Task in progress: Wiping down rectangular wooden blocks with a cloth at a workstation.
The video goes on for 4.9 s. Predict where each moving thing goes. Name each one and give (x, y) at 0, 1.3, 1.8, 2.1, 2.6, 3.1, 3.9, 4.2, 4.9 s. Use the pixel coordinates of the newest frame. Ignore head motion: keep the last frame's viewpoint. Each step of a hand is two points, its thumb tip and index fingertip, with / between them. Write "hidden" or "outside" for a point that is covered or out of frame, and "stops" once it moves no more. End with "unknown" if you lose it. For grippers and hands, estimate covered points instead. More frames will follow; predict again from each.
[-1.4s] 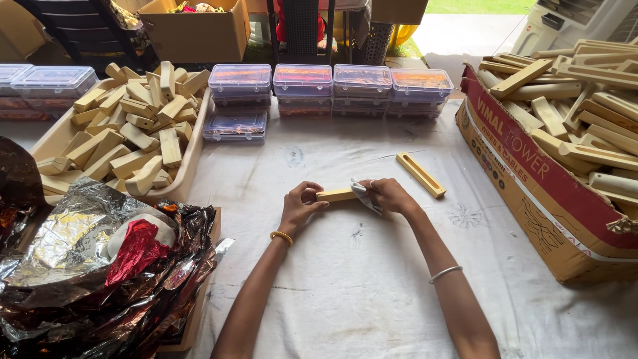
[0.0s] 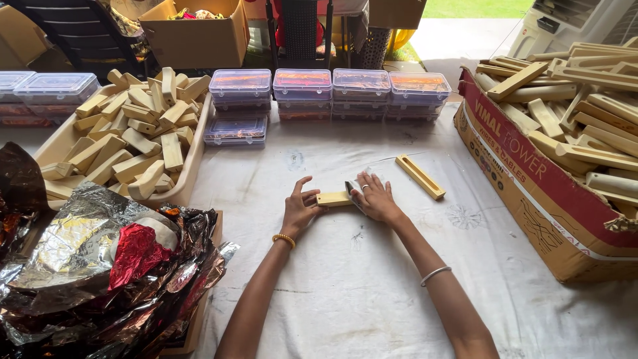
small grey cloth: (359, 194) (350, 198) (327, 196) (362, 195) (345, 199) (337, 201) (329, 200) (365, 189) (360, 192)
right hand: (350, 194)/(356, 174) (339, 200)/(339, 179) (319, 215)/(316, 189) (350, 190)/(357, 173) (337, 196)/(340, 179) (330, 200)/(335, 181) (328, 206)/(323, 187) (358, 189)/(359, 177) (354, 189)/(355, 177)

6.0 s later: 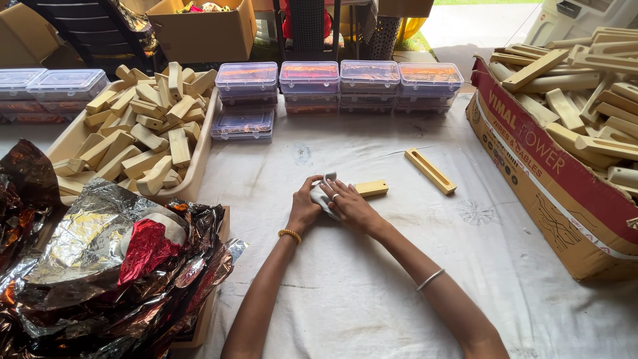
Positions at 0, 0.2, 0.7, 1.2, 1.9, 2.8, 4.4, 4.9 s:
small grey cloth: (327, 194) (342, 192) (327, 193) (371, 182) (365, 183) (337, 189) (370, 180) (349, 183)
right hand: (328, 204)/(323, 184) (345, 198)/(340, 178) (320, 214)/(323, 185) (358, 186)/(369, 167) (354, 191)/(372, 167) (336, 198)/(333, 176) (360, 188)/(374, 169) (351, 191)/(352, 173)

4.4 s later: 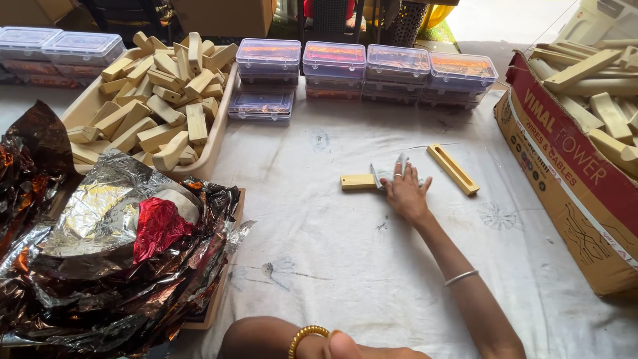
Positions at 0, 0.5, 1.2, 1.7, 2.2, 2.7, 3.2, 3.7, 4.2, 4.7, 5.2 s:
slotted wooden block: (371, 182) (371, 182) (371, 182) (373, 181) (368, 186) (367, 186) (349, 158) (347, 162) (345, 160) (365, 169) (335, 158)
small grey cloth: (390, 173) (368, 174) (381, 171) (367, 178) (365, 185) (367, 186) (403, 156) (367, 160) (375, 145) (373, 154) (342, 169)
right hand: (379, 181)/(394, 162) (370, 182)/(371, 164) (376, 180)/(387, 160) (370, 183)/(365, 167) (374, 189)/(376, 172) (383, 190)/(384, 180) (400, 164)/(397, 147) (353, 165)/(352, 177) (383, 150)/(375, 146) (373, 153)/(376, 137) (345, 169)/(339, 157)

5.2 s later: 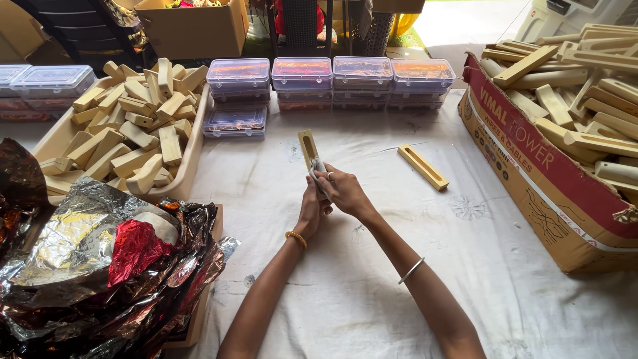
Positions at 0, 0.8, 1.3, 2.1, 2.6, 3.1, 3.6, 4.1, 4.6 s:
slotted wooden block: (313, 166) (327, 169) (323, 170) (356, 176) (362, 184) (355, 187) (350, 184) (339, 152) (366, 181)
small grey cloth: (320, 176) (334, 187) (331, 188) (367, 144) (380, 150) (371, 158) (373, 155) (336, 168) (378, 153)
left hand: (311, 177)/(329, 191) (317, 179)/(331, 195) (315, 180)/(334, 196) (338, 187)/(349, 210) (344, 192)/(345, 216) (339, 191)/(336, 215) (334, 182)/(335, 206) (333, 173)/(343, 192) (344, 188)/(361, 206)
right hand: (323, 175)/(317, 165) (342, 193)/(329, 172) (338, 189)/(329, 173) (373, 144)/(360, 145) (372, 146)/(372, 148) (365, 151)/(371, 163) (384, 143)/(375, 158) (357, 154)/(339, 164) (375, 142)/(369, 148)

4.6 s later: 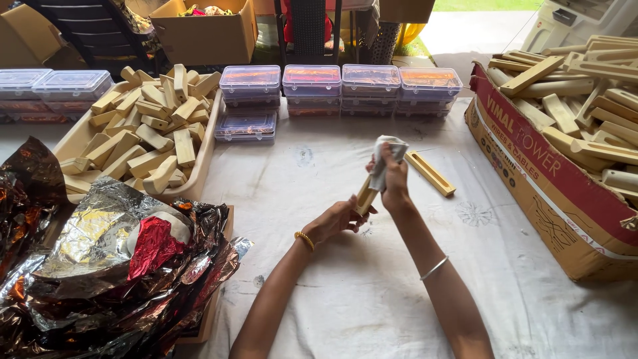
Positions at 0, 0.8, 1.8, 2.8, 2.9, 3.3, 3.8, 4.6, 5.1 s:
slotted wooden block: (373, 185) (377, 184) (336, 201) (344, 199) (344, 190) (349, 189) (340, 197) (342, 205) (328, 186)
small grey cloth: (386, 158) (392, 155) (347, 203) (362, 187) (367, 176) (372, 173) (358, 184) (359, 195) (395, 170)
left hand: (352, 191)/(368, 210) (355, 201)/(366, 212) (326, 191)/(320, 193) (337, 220)/(328, 217) (329, 202)/(323, 202) (331, 202)/(326, 199) (336, 219)/(333, 213) (335, 224)/(333, 217) (321, 201)/(309, 193)
right hand: (383, 146)/(377, 152) (387, 146)/(383, 151) (343, 217)/(348, 206) (359, 180)/(361, 183) (364, 170)/(364, 179) (373, 159)/(368, 175) (356, 180)/(357, 186) (360, 191)/(358, 195) (398, 158)/(400, 168)

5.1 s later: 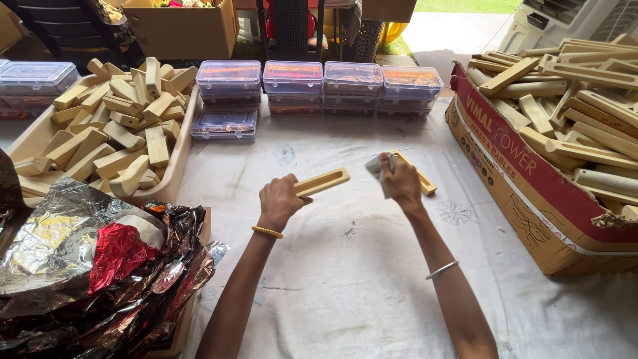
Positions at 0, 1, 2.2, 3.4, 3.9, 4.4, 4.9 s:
slotted wooden block: (315, 184) (257, 184) stops
slotted wooden block: (415, 174) (341, 198) (339, 195) (346, 195) (349, 196) (348, 198) (343, 195)
small grey cloth: (381, 169) (366, 168) (351, 194) (328, 204) (364, 202) (354, 191) (358, 200)
left hand: (308, 199)/(295, 191) (318, 207)/(314, 186) (322, 208)/(319, 192) (321, 210)/(321, 194) (326, 208)/(323, 198) (335, 216)/(325, 198) (337, 209)/(324, 194)
right hand: (384, 156)/(386, 166) (369, 175)/(372, 161) (350, 205)/(354, 197) (323, 206)/(335, 207) (352, 190)/(367, 198) (331, 204)/(350, 200) (352, 189)/(358, 189)

